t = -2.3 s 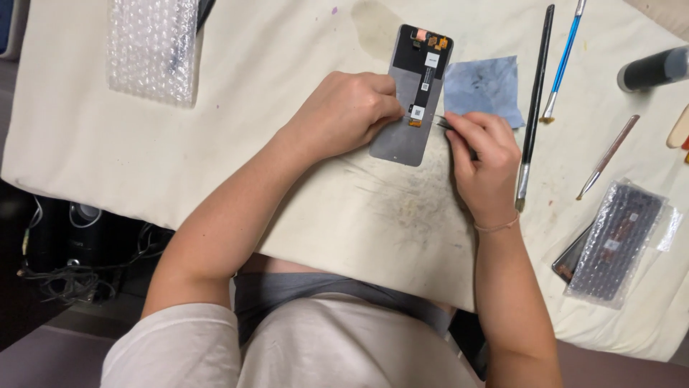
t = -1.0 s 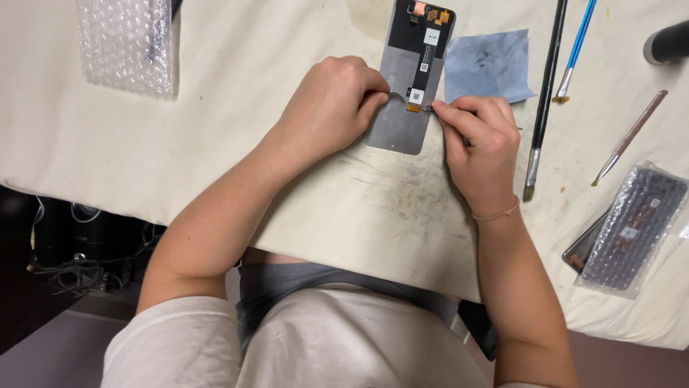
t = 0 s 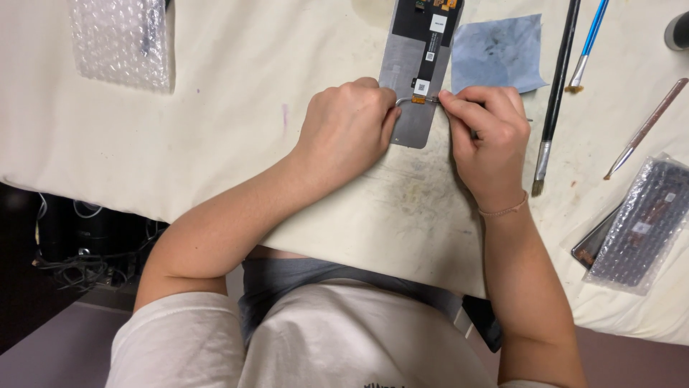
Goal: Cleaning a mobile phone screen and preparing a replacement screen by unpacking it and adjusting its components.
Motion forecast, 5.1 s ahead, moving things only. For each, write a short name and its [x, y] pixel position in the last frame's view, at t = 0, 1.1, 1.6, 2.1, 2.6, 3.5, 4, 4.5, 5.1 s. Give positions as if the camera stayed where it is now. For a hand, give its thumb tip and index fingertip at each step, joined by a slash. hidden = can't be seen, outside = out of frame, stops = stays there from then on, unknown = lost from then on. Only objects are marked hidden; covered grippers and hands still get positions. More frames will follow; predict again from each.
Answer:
left hand: [387, 106]/[382, 116] [386, 104]/[385, 110] [392, 109]/[396, 108] [400, 106]/[397, 115] [398, 153]/[404, 109] [371, 169]/[402, 100] [375, 168]/[404, 102] [367, 178]/[403, 103] [365, 179]/[403, 103]

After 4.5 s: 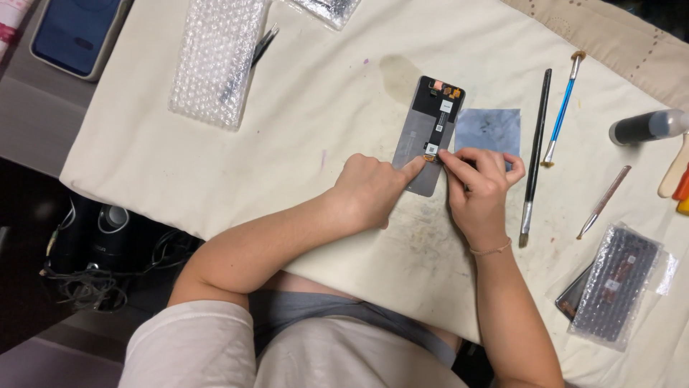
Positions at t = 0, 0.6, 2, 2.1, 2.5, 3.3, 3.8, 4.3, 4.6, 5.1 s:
left hand: [383, 217]/[418, 160] [382, 218]/[418, 160] [382, 220]/[418, 160] [382, 219]/[418, 161] [381, 218]/[417, 160] [378, 198]/[420, 158] [379, 214]/[420, 161] stops

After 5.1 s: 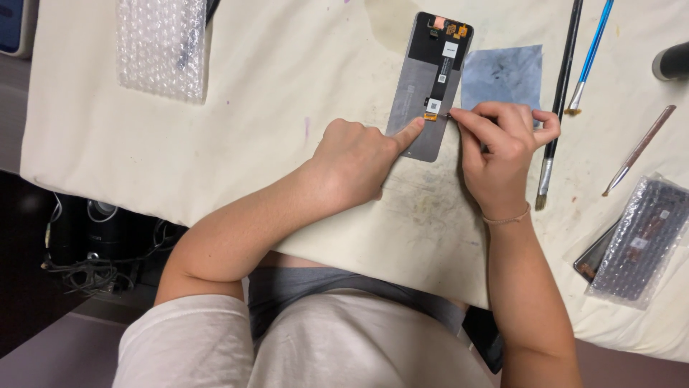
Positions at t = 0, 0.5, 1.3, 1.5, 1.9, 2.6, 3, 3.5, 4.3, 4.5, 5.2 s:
black curved tweezers: [486, 131] [480, 132] [476, 132] [476, 131] [501, 131] [534, 128] [498, 45] [490, 49] [488, 46] [496, 52] [517, 57]
silver curved tweezers: hidden hidden hidden hidden hidden [370, 56] [377, 20] [374, 22] [379, 11] [377, 11] [373, 11]
left hand: [372, 185]/[413, 123] [373, 184]/[413, 124] [378, 185]/[415, 125] [385, 185]/[415, 124] [419, 154]/[415, 126] [402, 58]/[418, 41] [417, 15]/[423, 16] [408, 29]/[419, 34] [411, 31]/[420, 36] [409, 27]/[420, 33] [401, 45]/[408, 52]
right hand: [464, 111]/[450, 113] [460, 111]/[444, 116] [455, 110]/[439, 117] [459, 112]/[441, 118] [487, 116]/[464, 111] [525, 116]/[526, 97] [489, 31]/[484, 7] [483, 32]/[476, 11] [481, 31]/[475, 14] [505, 17]/[509, 1] [494, 19]/[487, 13]

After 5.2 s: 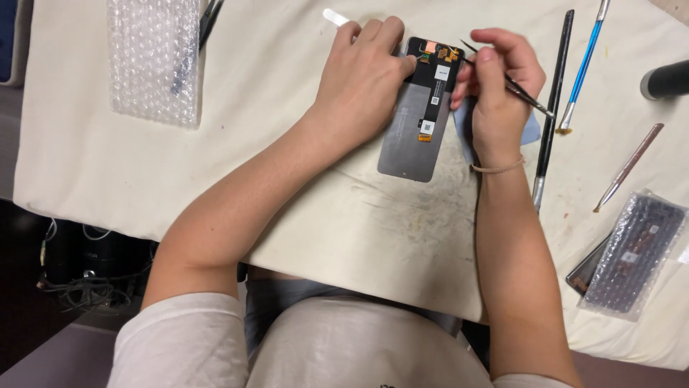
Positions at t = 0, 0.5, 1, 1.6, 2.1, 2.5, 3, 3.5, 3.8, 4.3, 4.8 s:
black curved tweezers: [509, 83] [491, 76] [488, 79] [486, 80] [489, 82] [490, 82] [482, 82] stops
left hand: [395, 68]/[402, 74] [402, 149]/[409, 58] [400, 148]/[406, 64] stops
right hand: [486, 46]/[479, 40] [450, 61]/[464, 63] [448, 63]/[459, 68] [449, 62]/[461, 70] [451, 61]/[466, 70] [451, 61]/[464, 72] [444, 66]/[461, 72] stops

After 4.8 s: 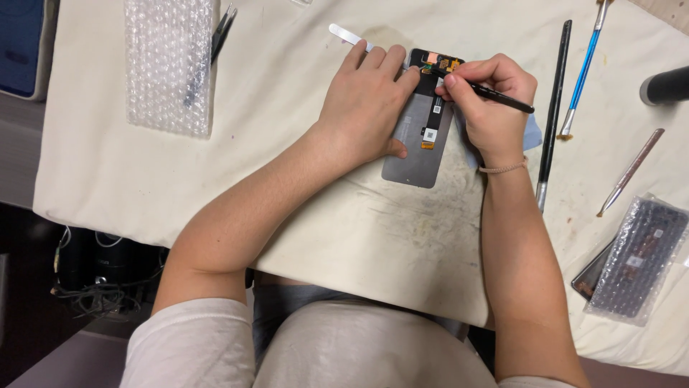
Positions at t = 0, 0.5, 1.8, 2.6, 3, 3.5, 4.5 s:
black curved tweezers: [484, 92] [483, 92] [512, 90] [513, 87] [501, 88] [499, 85] [495, 88]
right hand: [447, 74]/[463, 83] [447, 74]/[463, 82] [478, 67]/[489, 77] [482, 62]/[492, 75] [469, 64]/[479, 75] [469, 63]/[480, 74] [465, 68]/[476, 81]

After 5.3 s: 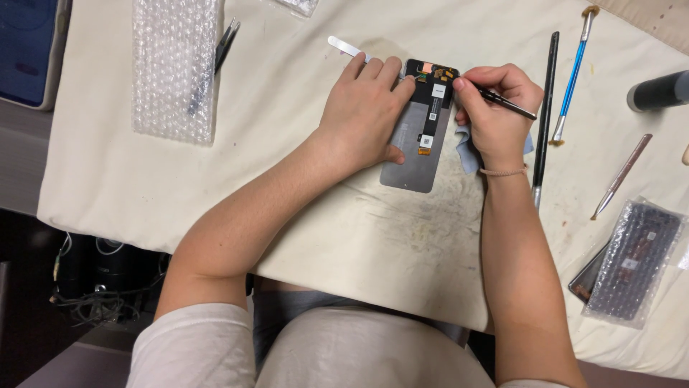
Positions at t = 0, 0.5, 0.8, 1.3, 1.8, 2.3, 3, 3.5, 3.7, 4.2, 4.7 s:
phone screen panel with flex cable: [420, 126] [419, 126] [420, 126] [420, 125] [420, 126] [420, 125] [419, 124] [419, 125] [420, 126] [412, 140] [425, 105]
black curved tweezers: [489, 95] [493, 95] [493, 98] [494, 97] [493, 98] [499, 100] [495, 99] [496, 99] [504, 102] [565, 139] [560, 136]
left hand: [400, 164]/[404, 84] [401, 164]/[405, 83] [401, 163]/[404, 84] [400, 163]/[404, 84] [401, 163]/[405, 83] [401, 163]/[405, 83] [400, 164]/[404, 83] [400, 163]/[404, 84] [400, 164]/[404, 85] [397, 168]/[380, 70] [418, 148]/[412, 85]
right hand: [459, 76]/[469, 86] [463, 75]/[474, 86] [460, 78]/[474, 89] [463, 74]/[475, 86] [464, 75]/[477, 85] [469, 76]/[482, 87] [468, 76]/[480, 88] [468, 74]/[479, 86] [480, 74]/[494, 86] [585, 127]/[603, 137] [662, 150]/[652, 177]

